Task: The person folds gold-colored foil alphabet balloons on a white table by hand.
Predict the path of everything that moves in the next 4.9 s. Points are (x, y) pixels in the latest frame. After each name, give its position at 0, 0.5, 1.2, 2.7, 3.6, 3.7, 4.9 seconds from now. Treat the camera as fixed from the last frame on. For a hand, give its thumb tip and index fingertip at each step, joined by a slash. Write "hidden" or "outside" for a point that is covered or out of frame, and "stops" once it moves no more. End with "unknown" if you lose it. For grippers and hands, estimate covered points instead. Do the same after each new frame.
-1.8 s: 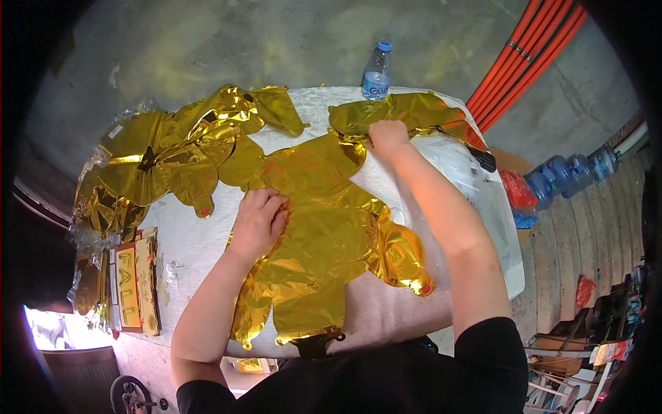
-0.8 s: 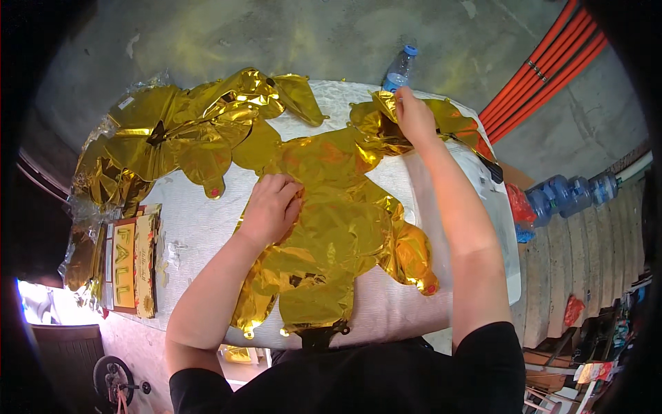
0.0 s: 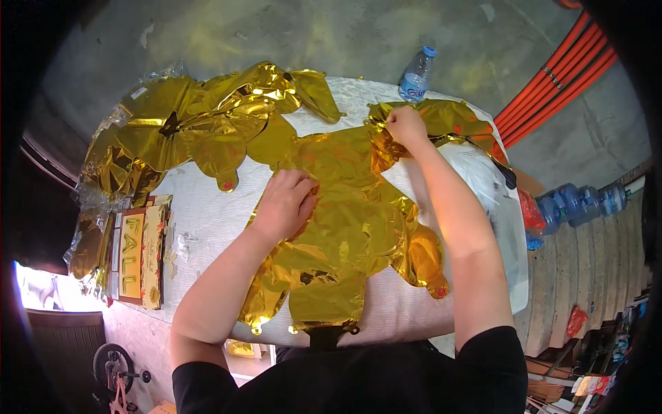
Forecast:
gold foil balloon: (398, 124) (402, 122) (529, 67) (446, 78) (331, 229) (330, 229) (321, 234)
left hand: (310, 198)/(314, 185) (310, 197)/(314, 185) (311, 195)/(315, 183) (308, 195)/(310, 181) (297, 194)/(307, 180) (297, 193)/(307, 179) (284, 271)/(293, 256)
right hand: (386, 123)/(390, 123) (404, 111)/(410, 110) (560, 24)/(560, 18) (519, 69)/(510, 51) (319, 200)/(325, 164) (317, 193)/(322, 158) (321, 189)/(323, 153)

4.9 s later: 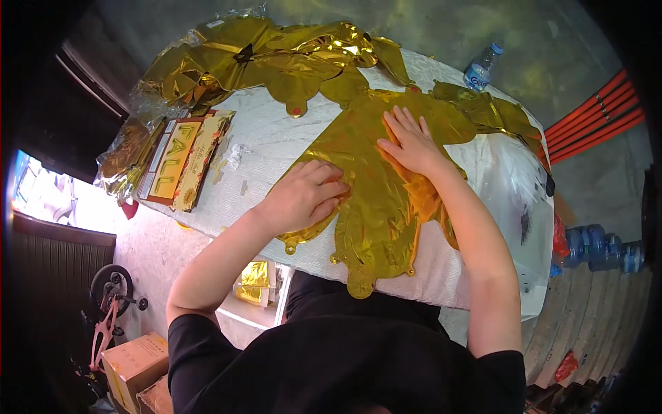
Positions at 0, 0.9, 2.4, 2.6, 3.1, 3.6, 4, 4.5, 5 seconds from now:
gold foil balloon with red markings: (426, 199) (426, 199) (426, 199) (426, 199) (426, 199) (473, 214) (481, 211) (395, 203) (402, 181)
gold foil balloon: (372, 181) (368, 183) (376, 178) (375, 178) (386, 174) (389, 177) (387, 178) (365, 204) (371, 184)
left hand: (330, 203)/(344, 190) (327, 208)/(336, 194) (386, 122)/(390, 113) (393, 111)/(395, 105) (398, 119)/(397, 111) (401, 132)/(406, 116) (403, 132)/(409, 118) (390, 130)/(402, 118) (398, 132)/(404, 118)
right hand: (380, 142)/(387, 112) (370, 139)/(380, 110) (368, 143)/(379, 116) (363, 142)/(376, 112) (427, 125)/(427, 119) (445, 175)/(447, 159) (444, 174)/(446, 146) (350, 180)/(339, 140) (410, 139)/(413, 132)

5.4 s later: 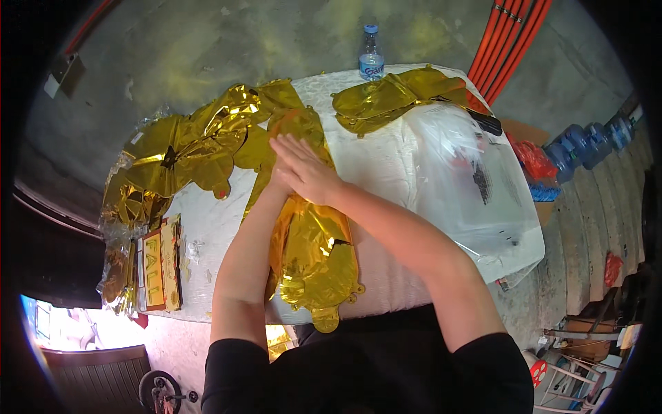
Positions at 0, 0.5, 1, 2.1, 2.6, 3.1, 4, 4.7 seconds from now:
gold foil balloon with red markings: (316, 223) (316, 229) (312, 227) (307, 214) (296, 222) (292, 229) (311, 221) (310, 224)
gold foil balloon: (316, 223) (316, 229) (312, 227) (307, 214) (296, 222) (291, 229) (311, 222) (309, 224)
left hand: (308, 156)/(307, 146) (308, 155)/(311, 152) (312, 152)/(313, 148) (319, 134)/(322, 121) (269, 178)/(262, 166) (247, 263)/(235, 253) (295, 235)/(299, 221) (274, 234)/(280, 203)
right hand: (279, 172)/(274, 139) (317, 192)/(322, 158) (309, 205)/(319, 166) (308, 212)/(317, 173) (308, 210)/(318, 169) stops

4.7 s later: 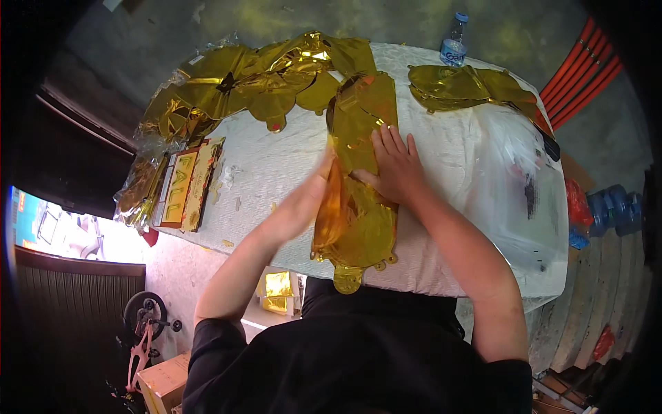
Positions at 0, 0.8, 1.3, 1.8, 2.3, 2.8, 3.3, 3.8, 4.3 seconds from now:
left hand: (323, 177)/(335, 150) (326, 176)/(336, 154) (341, 219)/(346, 182) (351, 206)/(350, 158) (352, 207)/(351, 157) (356, 165)/(348, 129) (356, 163)/(345, 123) (336, 195)/(345, 164) (334, 206)/(346, 171)
right hand: (361, 172)/(378, 130) (362, 172)/(377, 130) (365, 172)/(377, 130) (372, 172)/(378, 131) (364, 159)/(376, 130) (363, 158)/(372, 133) (360, 171)/(373, 133) stops

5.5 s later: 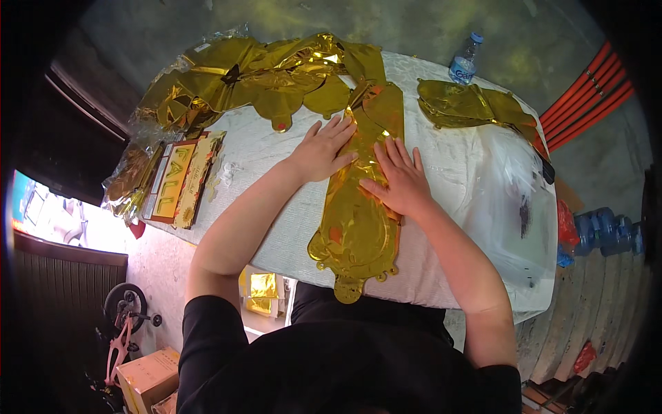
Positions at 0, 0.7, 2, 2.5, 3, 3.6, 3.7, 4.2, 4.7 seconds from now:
gold foil balloon with red markings: (357, 188) (355, 193) (363, 232) (365, 224) (363, 180) (365, 177) (366, 178) (366, 188) (361, 173)
gold foil balloon: (357, 188) (355, 193) (363, 232) (365, 224) (363, 180) (365, 177) (366, 178) (366, 182) (361, 173)
left hand: (354, 157)/(352, 125) (347, 160)/(352, 132) (331, 265)/(346, 256) (331, 257)/(344, 249) (339, 203)/(346, 198) (332, 219)/(340, 205) (343, 234)/(353, 217) (345, 238)/(356, 224) (344, 239)/(356, 223)
right hand: (362, 182)/(379, 143) (361, 184)/(379, 143) (393, 230)/(388, 196) (387, 258)/(374, 254) (393, 194)/(390, 184) (392, 197)/(393, 177) (391, 197)/(393, 179) (384, 159)/(399, 152) (372, 219)/(372, 181)

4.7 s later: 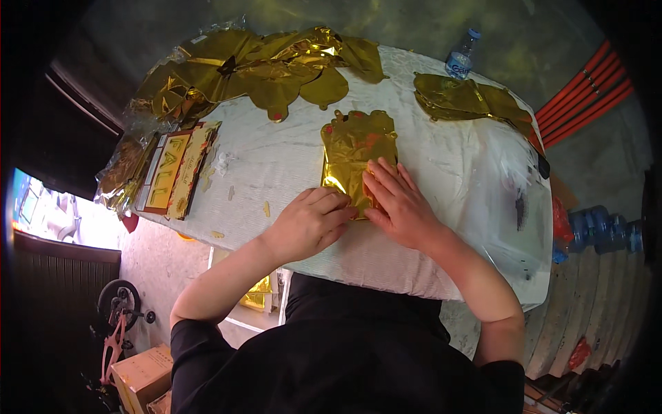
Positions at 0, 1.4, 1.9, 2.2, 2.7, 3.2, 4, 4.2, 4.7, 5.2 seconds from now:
left hand: (340, 230)/(352, 213) (317, 212)/(316, 207) (312, 191)/(314, 180) (314, 181)/(326, 168) (330, 166)/(326, 141) (332, 164)/(321, 134) (327, 168)/(326, 148) (329, 217)/(346, 193) (324, 234)/(340, 199) (329, 158)/(318, 142)
right hand: (368, 210)/(368, 172) (364, 212)/(372, 167) (363, 213)/(372, 168) (362, 213)/(371, 169) (362, 214)/(371, 169) (364, 199)/(376, 159) (360, 198)/(371, 158) (360, 197)/(372, 158) (369, 195)/(379, 156) (370, 196)/(380, 158)

